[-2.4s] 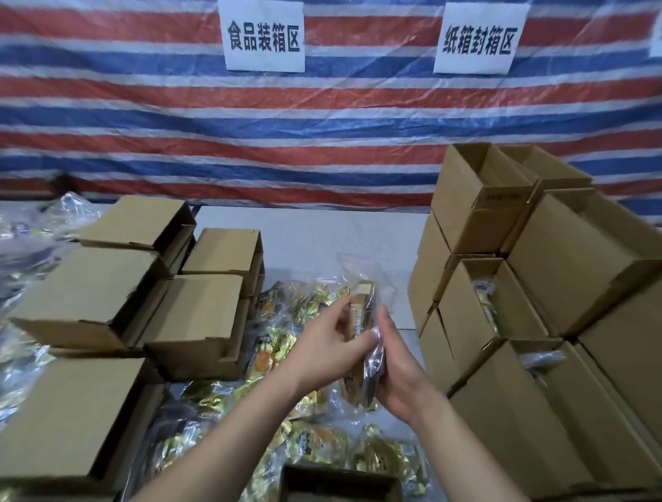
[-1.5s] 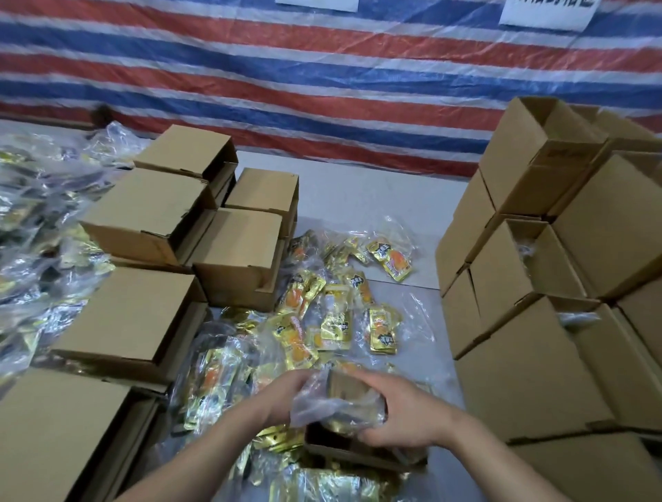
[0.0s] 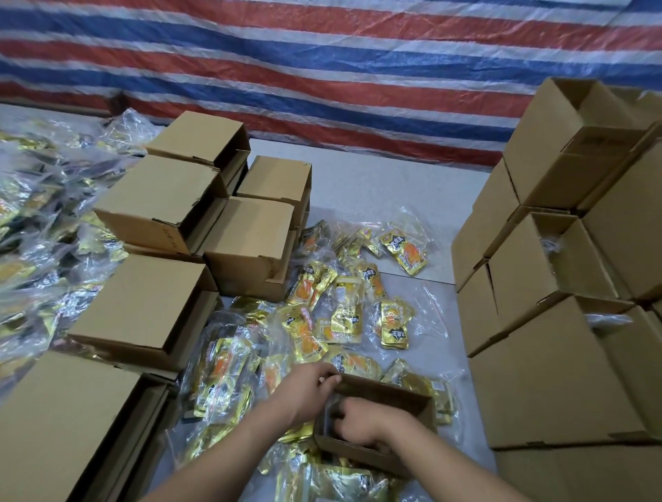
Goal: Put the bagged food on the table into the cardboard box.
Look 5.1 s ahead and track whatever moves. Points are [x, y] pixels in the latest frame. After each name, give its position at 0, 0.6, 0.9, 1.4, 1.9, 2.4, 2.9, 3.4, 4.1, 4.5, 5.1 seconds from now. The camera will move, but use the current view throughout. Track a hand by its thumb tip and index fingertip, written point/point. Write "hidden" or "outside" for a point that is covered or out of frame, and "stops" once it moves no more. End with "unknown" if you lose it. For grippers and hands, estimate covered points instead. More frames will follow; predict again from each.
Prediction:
clear bag of gold snack packets: [335, 418] [350, 422] [341, 424] [358, 425] [358, 425] [358, 425] [358, 425] [358, 425] [358, 425] hidden hidden
clear bag of gold snack packets: [394, 323] [394, 323] [394, 323] [394, 323] [394, 323] [419, 323] [427, 279] [423, 257] [417, 343] [359, 419] [352, 421]
left hand: [338, 371]/[338, 374] [339, 372]/[340, 374] [337, 375]/[339, 379] [350, 348]/[349, 350] [414, 322]/[390, 313] [414, 334]/[399, 299] [441, 284]/[435, 279] [456, 258]/[442, 227] [338, 378]/[336, 368] [331, 379]/[338, 380] [332, 373]/[338, 376]
right hand: [330, 422]/[324, 423] [379, 438]/[378, 433] [345, 412]/[347, 418] [373, 351]/[368, 364] [440, 309]/[441, 308] [450, 327]/[446, 329] [452, 283]/[445, 288] [436, 213]/[396, 224] [408, 313]/[388, 323] [347, 432]/[348, 432] [356, 440]/[352, 407]

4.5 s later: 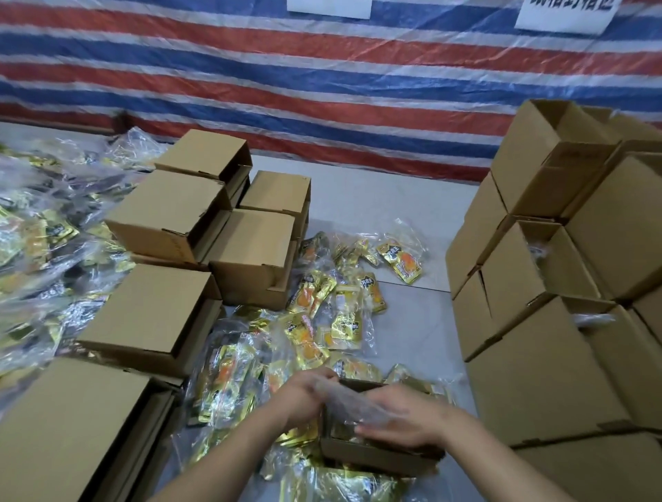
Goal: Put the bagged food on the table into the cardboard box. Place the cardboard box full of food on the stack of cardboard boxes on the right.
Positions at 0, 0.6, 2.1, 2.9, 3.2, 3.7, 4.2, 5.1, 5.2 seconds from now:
small cardboard box: [378, 433] [375, 431] [379, 428] [395, 366] [414, 310] [434, 306] [445, 279] [441, 263] [442, 262]
clear bag of gold snack packets: [362, 416] [358, 422] [445, 255] stops
left hand: [334, 381]/[340, 383] [335, 375]/[340, 379] [340, 372]/[345, 376] [374, 299]/[358, 288] [428, 312]/[395, 306] [424, 296]/[429, 301] [436, 272]/[441, 277] [438, 249]/[428, 255] [442, 245]/[427, 255]
right hand: [351, 429]/[352, 429] [359, 440]/[354, 409] [391, 377]/[390, 356] [425, 334]/[435, 349] [451, 316]/[448, 326] [458, 299]/[466, 285] [456, 278]/[449, 269] [446, 263]/[442, 264] [445, 262]/[442, 263]

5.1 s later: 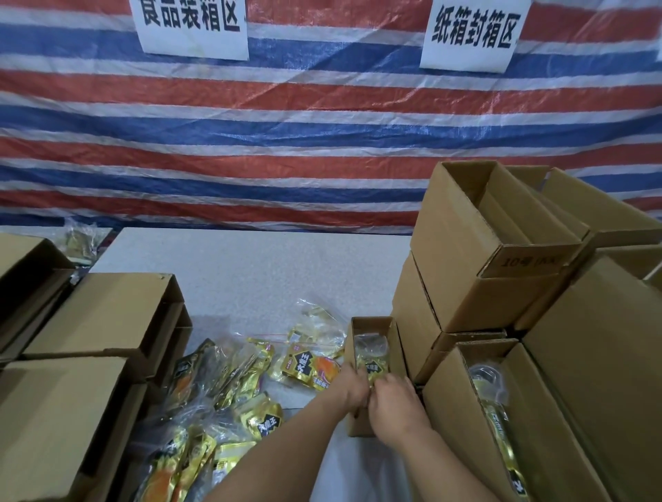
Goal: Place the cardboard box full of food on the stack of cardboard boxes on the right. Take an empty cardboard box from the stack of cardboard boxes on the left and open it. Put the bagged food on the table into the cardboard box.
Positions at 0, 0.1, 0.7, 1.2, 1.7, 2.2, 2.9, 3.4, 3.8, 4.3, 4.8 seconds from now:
small cardboard box: [373, 371] [374, 370] [369, 392] stops
left hand: [362, 363]/[353, 367] [366, 359]/[351, 366] [210, 385]/[220, 390] outside outside outside outside outside outside outside outside
right hand: [375, 388]/[371, 384] [372, 389]/[371, 382] [302, 378]/[298, 379] outside/[115, 486] outside/[34, 485] outside outside outside outside outside outside

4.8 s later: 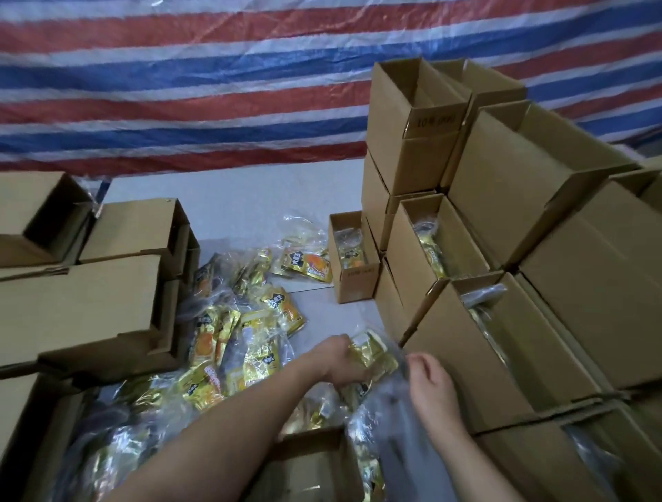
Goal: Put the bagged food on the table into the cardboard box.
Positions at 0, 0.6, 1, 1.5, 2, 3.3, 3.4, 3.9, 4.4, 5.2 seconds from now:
small cardboard box: [308, 468] [308, 468] [308, 468] [289, 492] [295, 495] [292, 495] [290, 496] [295, 484] [285, 442] [285, 442]
clear bag of gold snack packets: [370, 362] [304, 295] [307, 308] [311, 369] [262, 499] [279, 486] [278, 485] [291, 485] hidden hidden
left hand: [373, 375]/[357, 360] [315, 293]/[297, 291] [305, 286]/[299, 271] [231, 447]/[232, 421] [230, 444]/[238, 427] [235, 445]/[248, 456] [237, 448]/[249, 459] [239, 441]/[250, 441] [277, 315]/[274, 310] [305, 270]/[310, 246]
right hand: [410, 357]/[402, 359] [336, 264]/[282, 275] [299, 285]/[281, 275] [294, 387]/[301, 336] outside/[262, 496] [272, 456]/[288, 487] [279, 466]/[296, 476] [288, 401]/[288, 413] [323, 352]/[329, 377] [371, 313]/[347, 328]

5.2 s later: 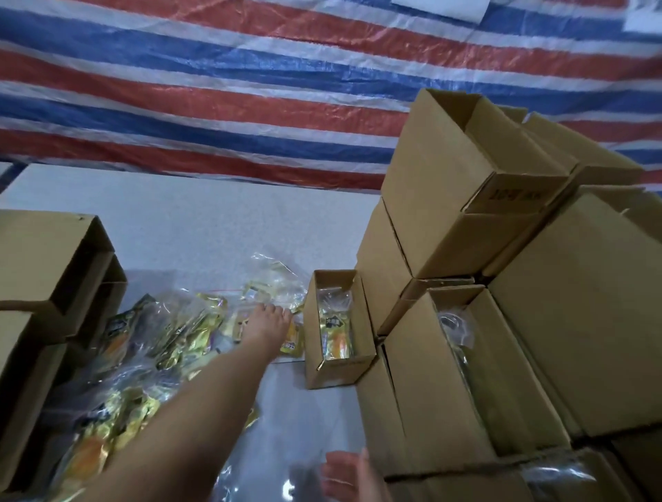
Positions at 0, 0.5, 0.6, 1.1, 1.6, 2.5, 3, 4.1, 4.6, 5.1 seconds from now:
clear bag of gold snack packets: [275, 333] [278, 313] [273, 295] [250, 274] [346, 462] outside outside [356, 443] stops
left hand: [272, 337]/[284, 302] [278, 342]/[264, 315] [281, 327]/[261, 303] unknown
right hand: [361, 444]/[322, 466] [325, 407]/[294, 426] [312, 373]/[295, 376] [213, 276]/[54, 285] outside/[269, 488] outside outside outside outside outside

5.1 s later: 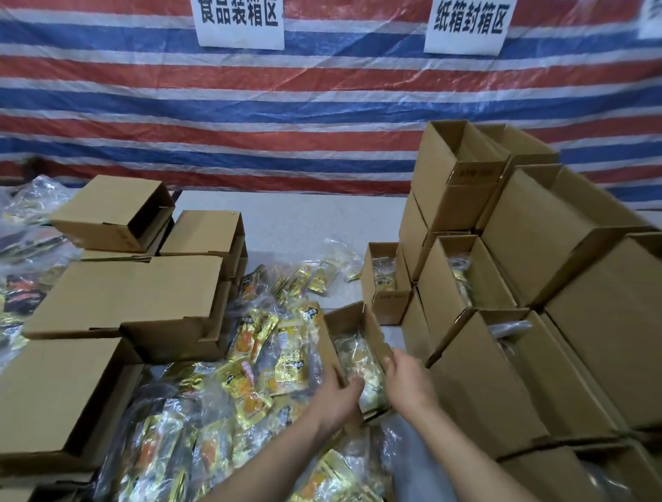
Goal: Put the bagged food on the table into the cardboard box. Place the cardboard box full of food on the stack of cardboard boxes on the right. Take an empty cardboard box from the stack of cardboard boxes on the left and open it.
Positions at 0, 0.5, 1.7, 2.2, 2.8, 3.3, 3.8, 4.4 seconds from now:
small cardboard box: [355, 362] [385, 350] [400, 341] stops
small cardboard box: [114, 212] [114, 212] [114, 212] [114, 212] [112, 211] [109, 212] [187, 212] [313, 340]
left hand: [363, 369]/[344, 357] [378, 344]/[380, 338] [327, 336]/[330, 349] [235, 347]/[244, 349] [133, 227]/[102, 202] [113, 223]/[106, 206] [118, 166]/[139, 162] [266, 292]/[278, 300]
right hand: [389, 355]/[387, 366] [400, 347]/[410, 337] [360, 355]/[357, 348] [284, 357]/[285, 343] [231, 294]/[244, 269] [246, 275]/[261, 255] [250, 178]/[268, 163] [340, 299]/[339, 304]

